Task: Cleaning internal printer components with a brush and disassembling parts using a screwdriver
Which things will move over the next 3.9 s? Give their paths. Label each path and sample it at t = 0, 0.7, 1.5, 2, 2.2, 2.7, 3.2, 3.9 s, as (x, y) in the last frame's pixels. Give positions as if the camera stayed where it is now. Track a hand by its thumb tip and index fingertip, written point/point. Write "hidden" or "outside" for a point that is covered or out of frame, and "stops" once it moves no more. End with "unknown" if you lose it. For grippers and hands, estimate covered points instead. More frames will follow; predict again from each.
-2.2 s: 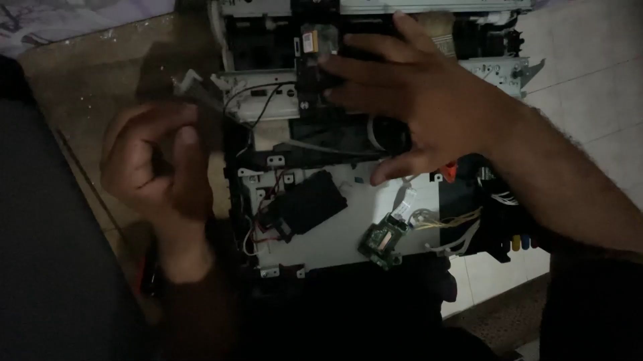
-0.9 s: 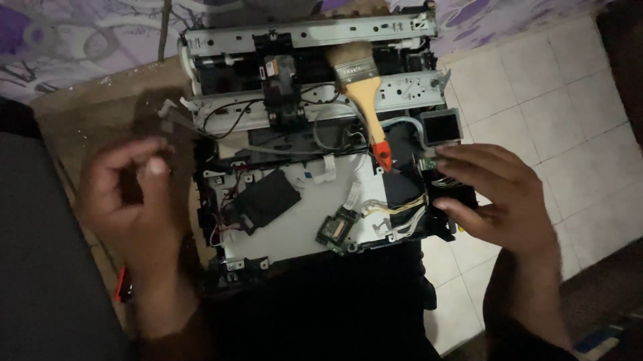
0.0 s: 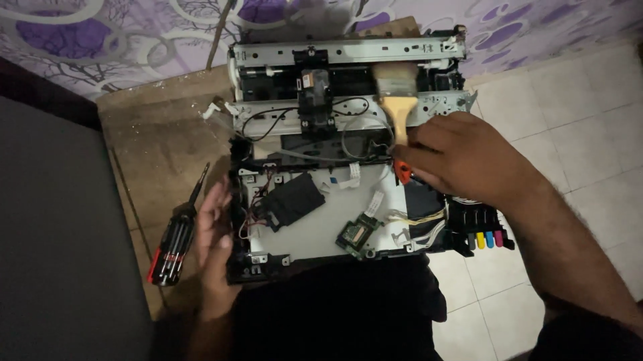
wooden paintbrush with red tip: (399, 108) (449, 154) (505, 204) (502, 203) (506, 209) (516, 212) (501, 198) (504, 188)
black and red multi-bit screwdriver: (174, 244) (174, 244) (174, 244) (174, 244) (174, 244) (174, 222) (191, 206) (181, 184)
left hand: (230, 238)/(219, 185) (225, 288)/(226, 193) (250, 263)/(222, 199) (241, 263)/(221, 202) (239, 288)/(209, 209) (175, 237)/(157, 208) (205, 222)/(178, 182) (201, 196)/(163, 171)

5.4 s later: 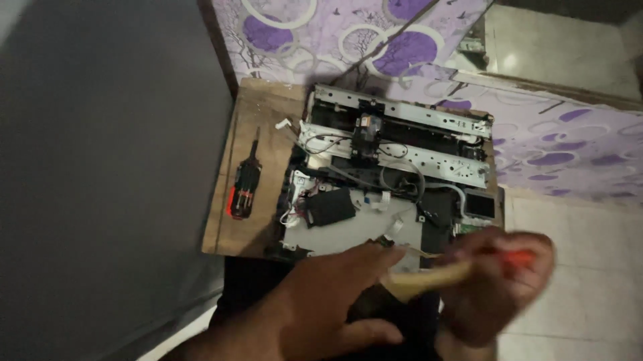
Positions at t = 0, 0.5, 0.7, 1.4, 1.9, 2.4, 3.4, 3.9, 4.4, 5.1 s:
wooden paintbrush with red tip: (427, 281) (235, 135) (249, 127) (245, 122) (250, 88) stops
left hand: (388, 319)/(398, 253) (233, 148)/(230, 143) (250, 135)/(240, 137) (247, 142)/(246, 123) (281, 170)/(278, 156) (287, 178)/(285, 161) (272, 179)/(285, 161) (280, 107)/(298, 104) (295, 84)/(307, 85) (303, 78)/(310, 79)
right hand: (486, 252)/(498, 246) (466, 249)/(476, 218) (429, 275)/(428, 254) (416, 319)/(408, 303) (402, 314)/(397, 290) (408, 305)/(402, 290) (418, 293)/(412, 293) (411, 295)/(407, 293) (445, 302)/(446, 296) (421, 289)/(410, 295)

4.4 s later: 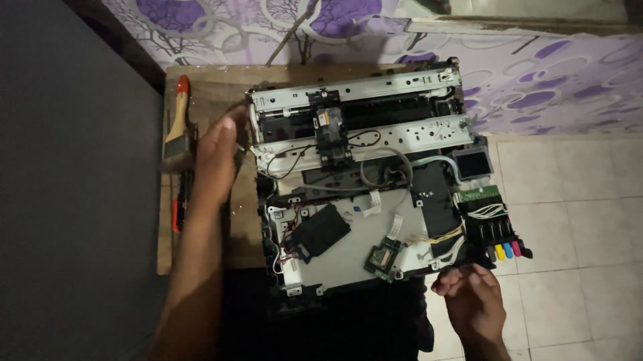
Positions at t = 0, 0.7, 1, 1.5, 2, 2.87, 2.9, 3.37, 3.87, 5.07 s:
left hand: (229, 121)/(243, 107) (234, 105)/(244, 96) (231, 132)/(238, 117) (231, 189)/(233, 173) (215, 176)/(211, 147) (255, 90)/(255, 77) (255, 90)/(256, 75) (232, 213)/(222, 180) (251, 298)/(248, 236) (233, 220)/(241, 175)
right hand: (469, 277)/(468, 272) (442, 272)/(433, 281) (445, 274)/(433, 281) (445, 270)/(434, 282) (458, 263)/(461, 271) (450, 264)/(443, 278) (449, 264)/(443, 278) (526, 278)/(503, 275) (458, 263)/(492, 236) (476, 316)/(482, 294)

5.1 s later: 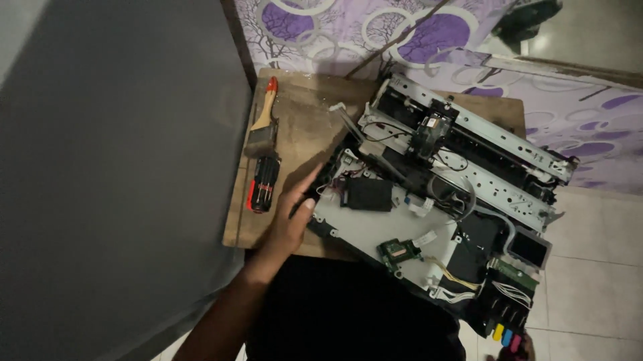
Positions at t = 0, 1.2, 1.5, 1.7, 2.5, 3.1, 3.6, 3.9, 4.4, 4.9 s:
black and red multi-bit screwdriver: (263, 182) (263, 182) (263, 182) (263, 182) (263, 182) (263, 182) (263, 182) (263, 164) (267, 176) (258, 182)
opened printer chassis: (437, 201) (437, 199) (454, 215) (448, 211) (423, 197) (394, 188) stops
left hand: (312, 199)/(323, 163) (340, 240)/(350, 256) (356, 256)/(368, 270) (351, 228)/(363, 250) (323, 147)/(321, 176) (317, 104)/(307, 118) (271, 139)/(260, 134) (283, 178)/(251, 169) (284, 200)/(264, 200) (268, 202)/(259, 199)
right hand: (514, 345)/(522, 324) (612, 189)/(562, 166) (635, 216)/(590, 190) outside/(592, 201) (571, 305)/(617, 280) (453, 322)/(559, 311) (574, 317)/(522, 271) (567, 267)/(568, 242) (549, 279)/(533, 241) (555, 280)/(537, 241)

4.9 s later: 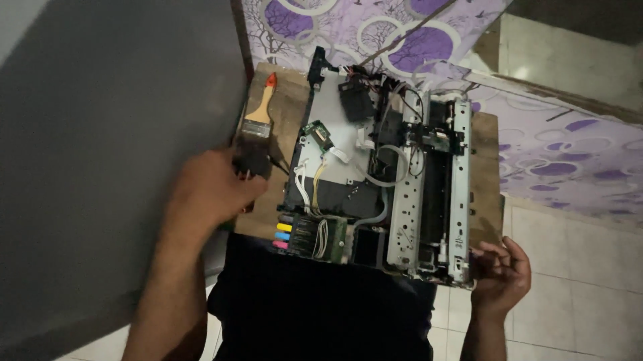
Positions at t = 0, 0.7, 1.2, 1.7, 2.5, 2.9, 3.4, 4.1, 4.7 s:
black and red multi-bit screwdriver: (251, 165) (335, 188) (394, 217) (416, 218) (464, 224) (468, 226) (410, 252) (527, 250) (532, 243)
left hand: (260, 182)/(251, 180) (317, 187)/(341, 168) (377, 222)/(401, 206) (394, 267)/(420, 198) (417, 242)/(411, 236) (424, 231)/(412, 226) (385, 200)/(379, 203) (390, 189)/(402, 202) (419, 236)/(419, 244)
right hand: (519, 273)/(505, 241) (392, 275)/(455, 162) (404, 241)/(442, 165) (410, 228)/(429, 174) (450, 237)/(485, 200) (442, 243)/(495, 209) (389, 275)/(392, 233) (501, 321)/(484, 254) (519, 261)/(479, 219)

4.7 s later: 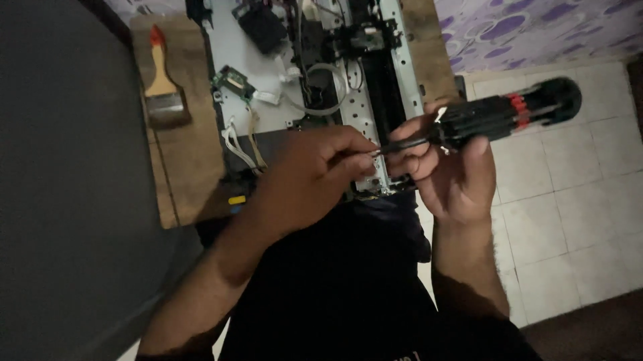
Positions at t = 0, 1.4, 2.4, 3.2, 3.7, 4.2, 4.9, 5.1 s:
black and red multi-bit screwdriver: (487, 118) (496, 125) (442, 139) (464, 80) (459, 73) (449, 73) (455, 76) (454, 78)
left hand: (371, 156)/(375, 163) (448, 119)/(461, 132) (394, 118)/(394, 132) (351, 157)/(353, 164) (345, 168)/(353, 154) (345, 167)/(354, 148) (345, 152)/(357, 155) (350, 145)/(357, 151)
right hand: (477, 143)/(429, 112) (543, 160)/(498, 101) (427, 148)/(404, 139) (402, 132)/(406, 143) (410, 128)/(391, 137) (396, 130)/(387, 142) (401, 123)/(397, 140) (402, 125)/(399, 141)

